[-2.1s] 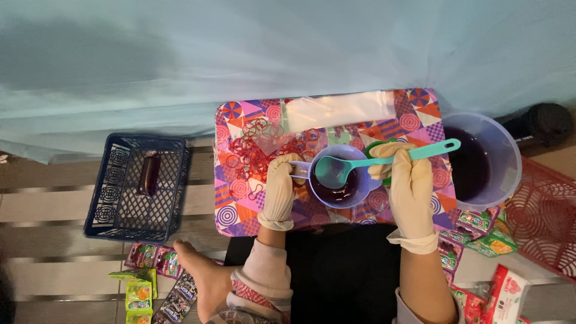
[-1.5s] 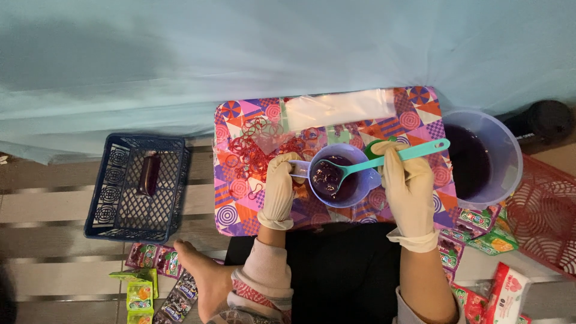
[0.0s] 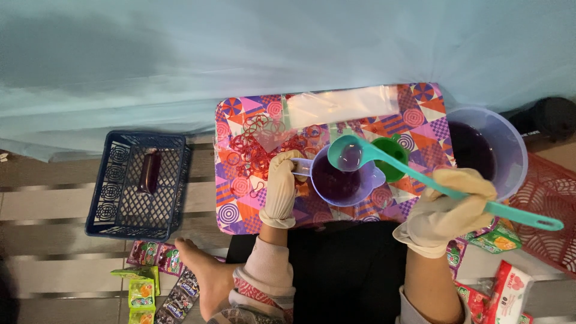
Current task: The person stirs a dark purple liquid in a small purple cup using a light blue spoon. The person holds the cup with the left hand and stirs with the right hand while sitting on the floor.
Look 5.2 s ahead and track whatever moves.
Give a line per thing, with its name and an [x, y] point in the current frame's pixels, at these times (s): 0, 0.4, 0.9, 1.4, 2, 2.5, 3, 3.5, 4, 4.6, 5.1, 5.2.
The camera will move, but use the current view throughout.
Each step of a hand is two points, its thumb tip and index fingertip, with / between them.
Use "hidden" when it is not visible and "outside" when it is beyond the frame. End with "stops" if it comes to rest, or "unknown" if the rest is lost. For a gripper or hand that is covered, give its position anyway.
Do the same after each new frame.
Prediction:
light blue plastic ladle: [432, 184] [370, 175] [390, 160] [404, 162] [416, 162] [413, 160] [379, 166] [380, 165] [396, 161] [415, 164] [404, 171] [396, 174]
left hand: [294, 166]/[295, 173] [296, 166]/[306, 166] [296, 165]/[306, 166] [297, 166]/[306, 167] [294, 166]/[293, 173] [294, 166]/[291, 174] [296, 168]/[306, 168] [295, 167]/[304, 166] [296, 166]/[305, 166] [294, 166]/[291, 174] [297, 166]/[306, 166] [296, 165]/[306, 165]
right hand: [479, 189]/[441, 184] [372, 169]/[355, 167] [398, 149]/[380, 158] [430, 147]/[414, 157] [456, 143]/[434, 154] [439, 142]/[411, 150] [379, 154]/[369, 162] [375, 153]/[370, 167] [408, 150]/[385, 156] [452, 151]/[417, 159] [434, 167]/[398, 164] [415, 171]/[384, 166]

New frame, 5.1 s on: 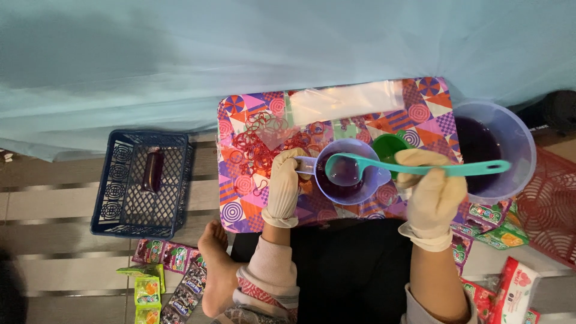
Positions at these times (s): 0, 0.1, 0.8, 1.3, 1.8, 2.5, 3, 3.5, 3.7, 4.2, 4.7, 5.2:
light blue plastic ladle: [410, 169] [403, 172] [385, 162] [423, 166] [413, 186] [387, 159] [415, 163] [431, 184] [413, 186] [387, 169] [388, 163] [388, 159]
left hand: [300, 164]/[309, 164] [300, 163]/[309, 163] [299, 165]/[309, 166] [298, 164]/[300, 172] [299, 165]/[299, 172] [299, 165]/[310, 164] [298, 164]/[295, 172] [297, 164]/[295, 170] [297, 164]/[298, 170] [298, 164]/[308, 164] stops
right hand: [442, 165]/[405, 162] [422, 169]/[389, 163] [397, 153]/[376, 157] [462, 159]/[433, 157] [441, 197]/[414, 172] [403, 149]/[382, 155] [454, 150]/[419, 152] [443, 177]/[479, 185] [435, 183]/[411, 168] [399, 165]/[380, 160] [404, 157]/[384, 160] [403, 147]/[384, 154]

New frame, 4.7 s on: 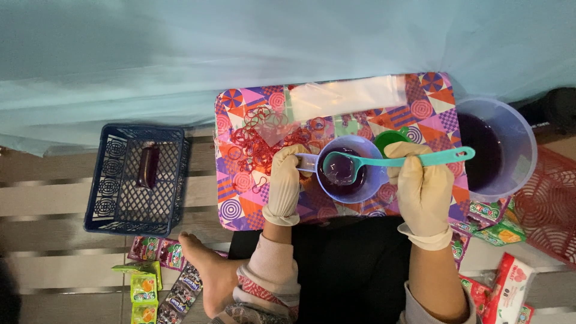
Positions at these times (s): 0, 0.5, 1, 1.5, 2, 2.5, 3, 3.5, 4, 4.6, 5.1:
light blue plastic ladle: [395, 162] [394, 157] [396, 154] [396, 154] [402, 153] [417, 153] [418, 155] [418, 155] [422, 158] [426, 157] [431, 158]
left hand: [299, 161]/[311, 161] [299, 160]/[309, 161] [298, 161]/[309, 160] [299, 161]/[310, 161] [299, 161]/[309, 161] [299, 162]/[293, 168] [298, 162]/[297, 168] [298, 162]/[296, 169] [299, 163]/[295, 169] [298, 163]/[298, 168] [298, 162]/[293, 169]
right hand: [412, 156]/[390, 158] [411, 146]/[390, 152] [408, 141]/[389, 148] [407, 140]/[389, 146] [420, 137]/[396, 146] [453, 137]/[424, 147] [464, 137]/[430, 146] [468, 137]/[435, 144] [474, 139]/[444, 145] [481, 140]/[445, 143] [487, 141]/[447, 145]

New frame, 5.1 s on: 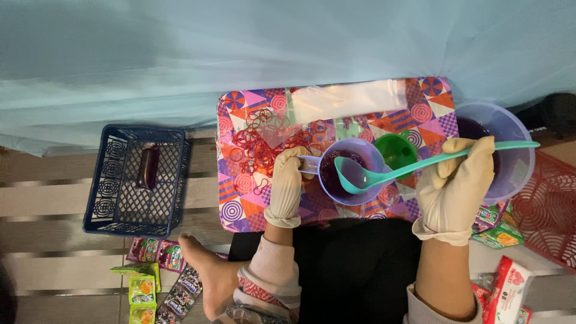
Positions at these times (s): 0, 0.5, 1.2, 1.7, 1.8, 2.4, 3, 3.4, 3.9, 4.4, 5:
light blue plastic ladle: [433, 160] [435, 160] [397, 159] [391, 161] [394, 159] [400, 167] [427, 180] [431, 189] [396, 182] [405, 167] [427, 182]
left hand: [301, 163]/[296, 170] [300, 162]/[299, 170] [301, 164]/[312, 164] [301, 163]/[311, 164] [301, 163]/[312, 163] [301, 164]/[311, 165] [302, 163]/[295, 169] [302, 164]/[299, 171] stops
right hand: [488, 144]/[448, 148] [481, 144]/[444, 151] [379, 154]/[387, 152] [376, 155]/[377, 163] [407, 153]/[380, 166] [442, 147]/[407, 163] [520, 186]/[464, 179] [521, 223]/[469, 194] [430, 181]/[403, 174] [450, 150]/[419, 163] [515, 192]/[464, 190]

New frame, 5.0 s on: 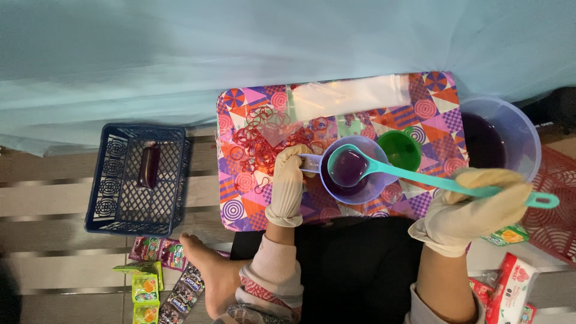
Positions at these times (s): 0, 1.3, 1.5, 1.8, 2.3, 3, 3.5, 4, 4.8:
light blue plastic ladle: [430, 181] [389, 178] [392, 177] [394, 174] [412, 162] [407, 184] [396, 172] [406, 165] [398, 172]
left hand: [303, 161]/[302, 170] [302, 157]/[311, 161] [301, 159]/[310, 163] [301, 158]/[308, 163] [299, 156]/[312, 171] [301, 160]/[298, 170] [302, 160]/[298, 167] [301, 160]/[297, 168] [301, 162]/[305, 165]
right hand: [523, 192]/[469, 189] [397, 170]/[377, 176] [391, 162]/[376, 172] [404, 166]/[384, 166] [420, 145]/[400, 159] [425, 180]/[400, 182] [400, 162]/[378, 168] [400, 156]/[384, 155] [400, 167]/[386, 169]

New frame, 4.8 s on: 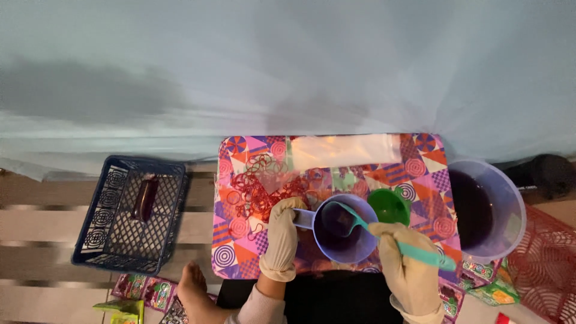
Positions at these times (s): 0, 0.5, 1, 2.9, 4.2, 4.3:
small purple measuring cup: [346, 229] [345, 231] [344, 234] outside outside outside
light blue plastic ladle: [385, 238] [383, 236] [384, 233] outside outside outside
left hand: [295, 216]/[298, 219] [295, 218]/[293, 226] [290, 217]/[298, 222] outside outside outside
right hand: [387, 234]/[375, 234] [382, 231]/[368, 228] [390, 228]/[370, 230] outside outside outside

